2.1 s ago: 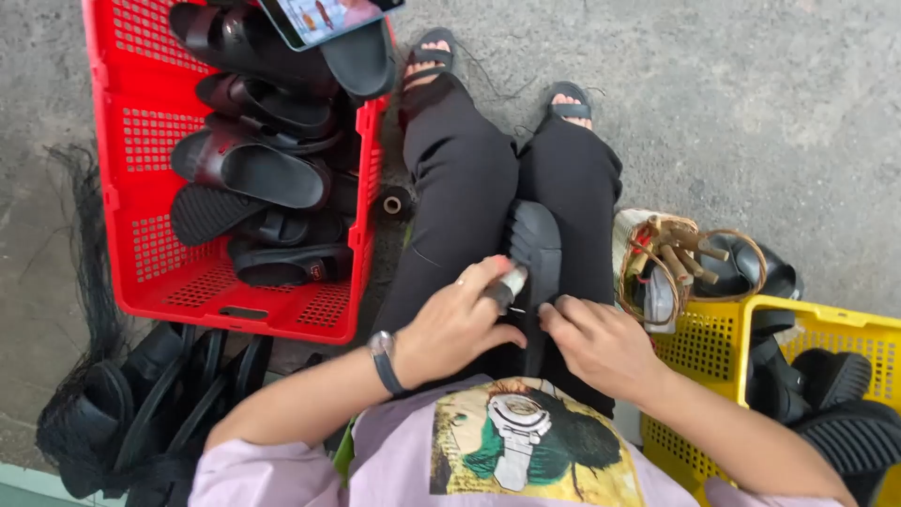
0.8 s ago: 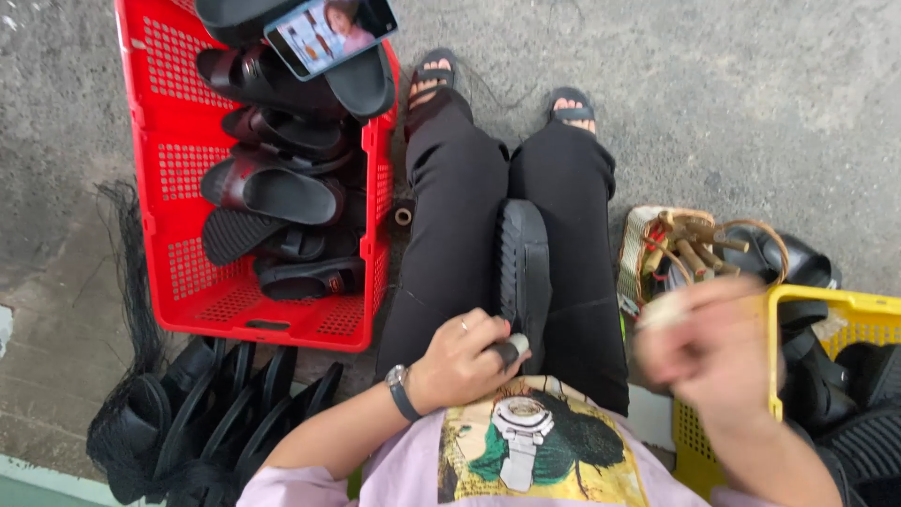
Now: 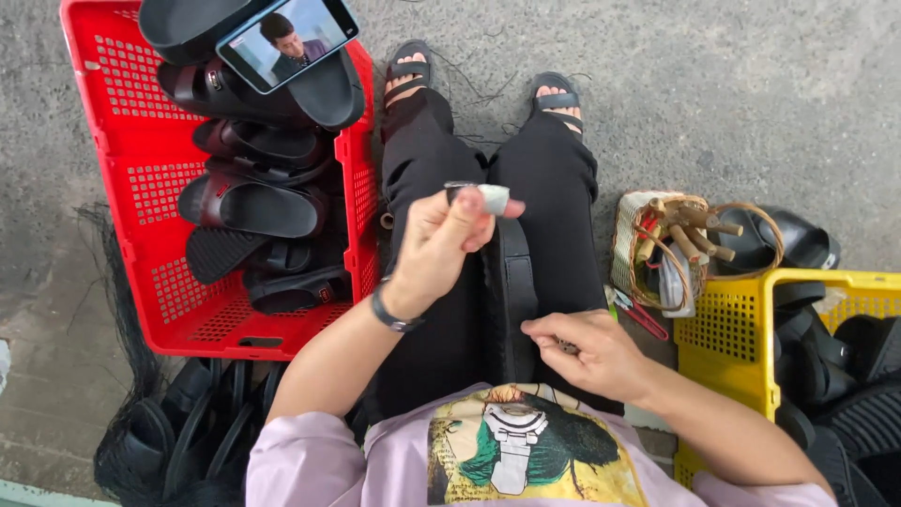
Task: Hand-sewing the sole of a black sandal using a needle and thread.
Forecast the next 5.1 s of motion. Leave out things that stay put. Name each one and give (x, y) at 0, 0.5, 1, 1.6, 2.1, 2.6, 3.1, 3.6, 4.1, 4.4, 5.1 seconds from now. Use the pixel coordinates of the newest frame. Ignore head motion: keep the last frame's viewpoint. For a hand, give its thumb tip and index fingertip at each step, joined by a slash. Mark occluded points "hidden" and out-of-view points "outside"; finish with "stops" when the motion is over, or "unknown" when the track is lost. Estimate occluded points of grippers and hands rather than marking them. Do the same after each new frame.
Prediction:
wooden-handled sewing awl: (563, 345) (549, 309) (530, 306) (561, 303) (545, 306) (534, 303) (635, 305) (611, 326) (587, 347) (589, 350) (549, 300)
black sewing thread: (496, 232) hidden hidden hidden hidden hidden (554, 310) (563, 299) (526, 320) hidden hidden
left hand: (471, 187)/(509, 199) (505, 324)/(491, 262) (511, 329)/(487, 268) (509, 331)/(502, 258) (516, 337)/(492, 273) (484, 326)/(498, 306) (523, 327)/(517, 313) (510, 337)/(496, 344) (515, 337)/(483, 322) (510, 305)/(507, 329) (505, 322)/(488, 257)
right hand: (541, 336)/(527, 337) (567, 313)/(528, 295) (537, 312)/(520, 295) (569, 324)/(527, 296) (559, 312)/(520, 298) (543, 315)/(532, 285) (636, 333)/(590, 301) (721, 292)/(707, 284) (562, 340)/(547, 334) (559, 344)/(544, 341) (560, 309)/(521, 290)

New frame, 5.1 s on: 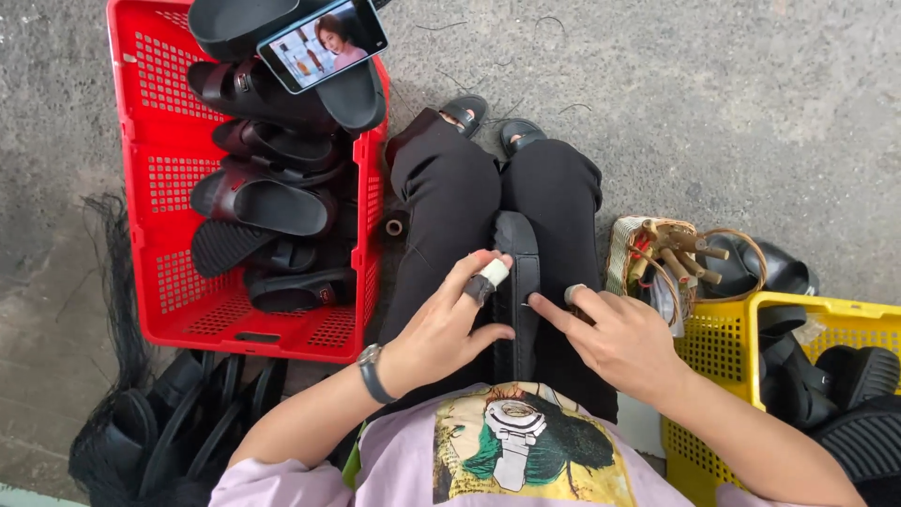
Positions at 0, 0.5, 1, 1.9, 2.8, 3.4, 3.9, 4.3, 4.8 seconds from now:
black slide sandal: (517, 293) (520, 296) (530, 296) (519, 292) (518, 296) (515, 319) (513, 303) stops
wooden-handled sewing awl: (560, 308) (536, 310) (543, 313) (572, 312) (560, 356) (588, 361) (557, 316) (558, 306) (551, 305)
black sewing thread: hidden hidden hidden (555, 330) (541, 352) hidden hidden hidden hidden
left hand: (518, 327)/(506, 261) (528, 338)/(500, 281) (509, 311)/(504, 294) (525, 342)/(500, 347) (526, 356)/(501, 356) (496, 302)/(530, 311) (428, 194)/(397, 203) (517, 319)/(477, 292) (522, 320)/(483, 291)
right hand: (571, 318)/(534, 297) (548, 317)/(533, 304) (549, 327)/(545, 300) (592, 325)/(584, 307) (572, 363)/(560, 349) (560, 345)/(544, 346) (568, 322)/(531, 299) stops

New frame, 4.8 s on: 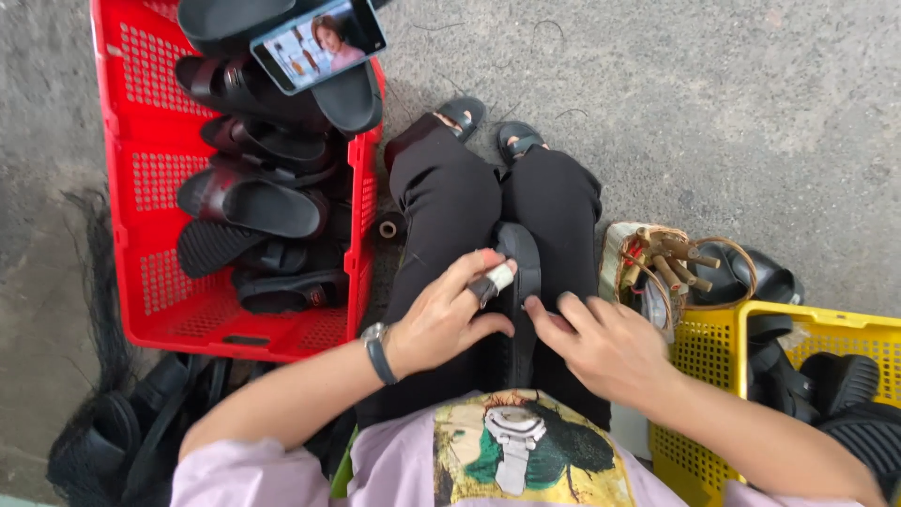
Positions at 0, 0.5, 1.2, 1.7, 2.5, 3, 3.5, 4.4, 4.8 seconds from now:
wooden-handled sewing awl: (552, 311) (542, 311) (567, 345) (581, 320) (573, 341) (564, 302) (536, 300) (559, 308) (545, 301)
black sewing thread: hidden hidden (406, 298) (551, 316) (511, 235) hidden hidden hidden hidden
left hand: (524, 326)/(486, 296) (513, 362)/(512, 347) (520, 339)/(520, 338) (515, 343)/(497, 345) (488, 166)/(529, 186) (501, 291)/(480, 265) (522, 322)/(481, 294) (525, 331)/(486, 292) (521, 340)/(485, 331)
right hand: (562, 324)/(534, 300) (550, 321)/(540, 293) (600, 359)/(571, 336) (590, 341)/(578, 302) (553, 325)/(536, 324) (574, 310)/(534, 290) (545, 312)/(523, 291) (580, 319)/(527, 303) (556, 312)/(546, 296)

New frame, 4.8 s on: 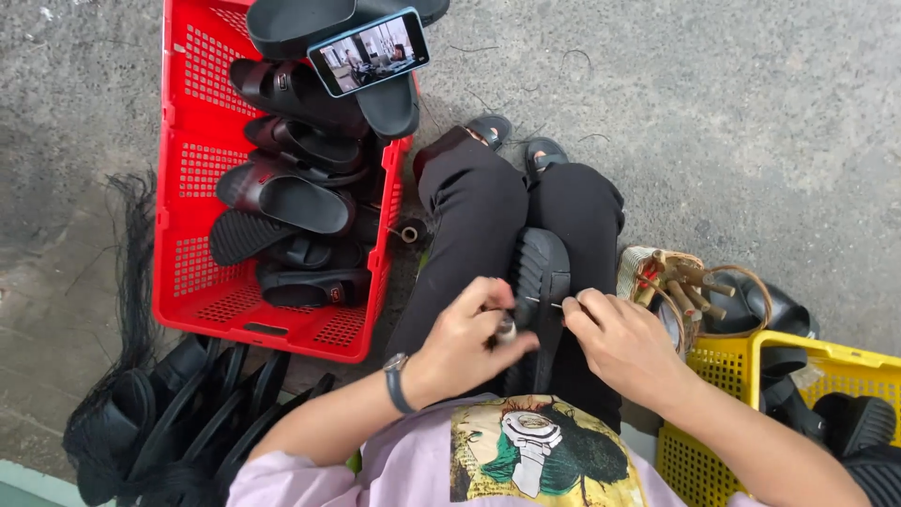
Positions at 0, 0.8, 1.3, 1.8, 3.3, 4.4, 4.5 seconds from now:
wooden-handled sewing awl: (563, 307) (626, 332) (674, 314) (605, 351) (565, 307) (676, 306) (594, 326)
black sewing thread: hidden (431, 288) (583, 297) hidden hidden (439, 288) hidden
left hand: (539, 340)/(504, 330) (538, 334)/(540, 331) (546, 337)/(524, 345) (523, 302)/(538, 314) (532, 347)/(525, 327) (549, 333)/(513, 343) (549, 330)/(497, 317)
right hand: (574, 318)/(565, 302) (631, 350)/(587, 324) (674, 317)/(674, 294) (578, 337)/(565, 336) (572, 319)/(566, 292) (665, 318)/(643, 296) (572, 349)/(579, 281)

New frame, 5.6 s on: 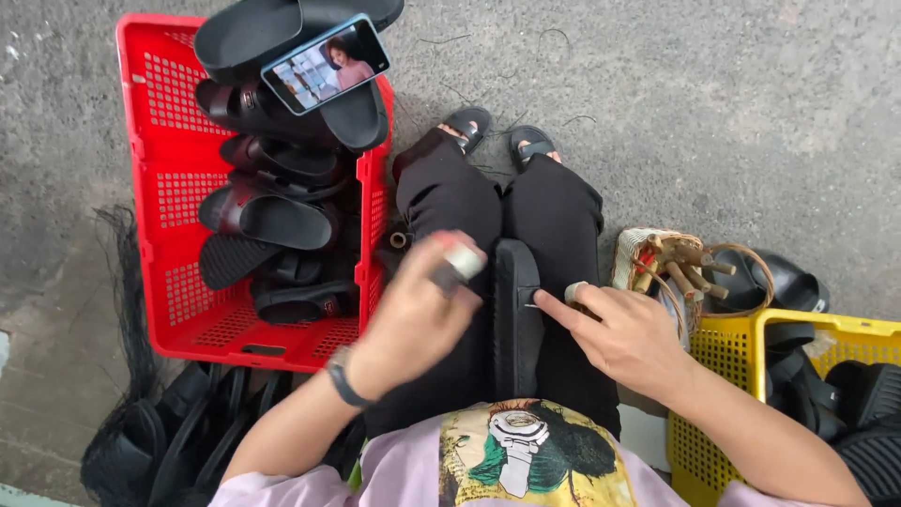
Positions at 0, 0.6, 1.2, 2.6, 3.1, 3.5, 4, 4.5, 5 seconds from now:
black slide sandal: (515, 317) (517, 314) (522, 314) (517, 294) (520, 306) (519, 317) stops
wooden-handled sewing awl: (566, 307) (534, 298) (549, 297) (557, 297) (571, 314) (586, 330) (556, 320) (558, 292) (543, 296)
left hand: (473, 286)/(473, 266) (523, 318)/(481, 296) (516, 319)/(507, 287) (539, 315)/(522, 319) (528, 310)/(497, 280) (506, 287)/(526, 299) (453, 181)/(474, 219) (512, 307)/(482, 283) (524, 311)/(494, 283)
right hand: (576, 314)/(536, 295) (546, 308)/(531, 292) (555, 309)/(535, 285) (571, 304)/(561, 291) (620, 305)/(609, 271) (559, 318)/(550, 323) (544, 314)/(539, 297) (570, 302)/(530, 280) (552, 307)/(538, 287)

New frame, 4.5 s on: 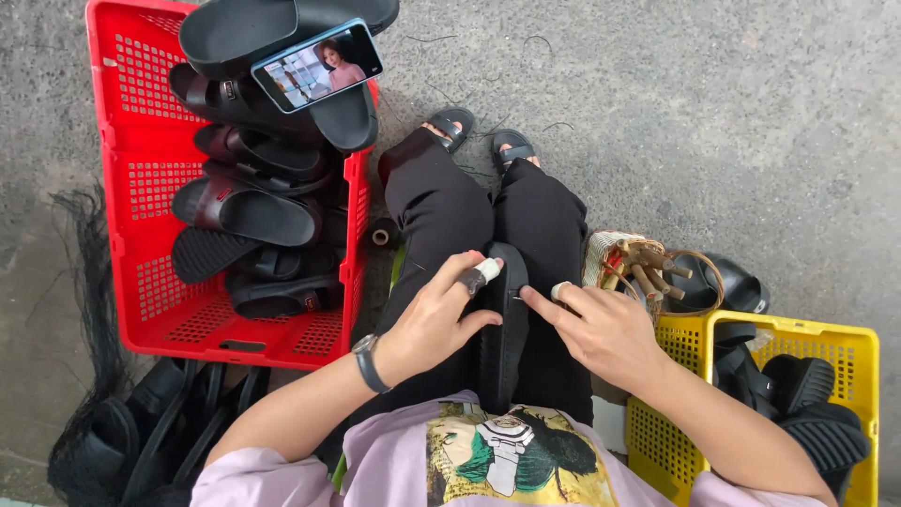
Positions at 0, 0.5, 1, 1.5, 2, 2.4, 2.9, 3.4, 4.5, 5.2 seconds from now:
wooden-handled sewing awl: (549, 300) (532, 301) (541, 298) (543, 320) (526, 311) (551, 311) (553, 320) (554, 334) (521, 293) (555, 297)
black sewing thread: hidden hidden hidden (422, 288) (414, 292) (406, 295) (452, 263) (499, 230) hidden hidden
left hand: (505, 315)/(476, 291) (517, 320)/(488, 292) (504, 313)/(493, 290) (515, 330)/(496, 336) (510, 320)/(470, 285) (496, 307)/(503, 324) (482, 311)/(505, 317) (497, 131)/(526, 166) (508, 307)/(473, 293) (490, 310)/(480, 285)
right hand: (559, 309)/(523, 289) (540, 313)/(527, 293) (551, 315)/(533, 292) (567, 327)/(547, 314) (534, 316)/(524, 289) (524, 324)/(527, 279) (538, 310)/(528, 307) (538, 313)/(518, 312) (538, 303)/(521, 290) (553, 307)/(518, 286)

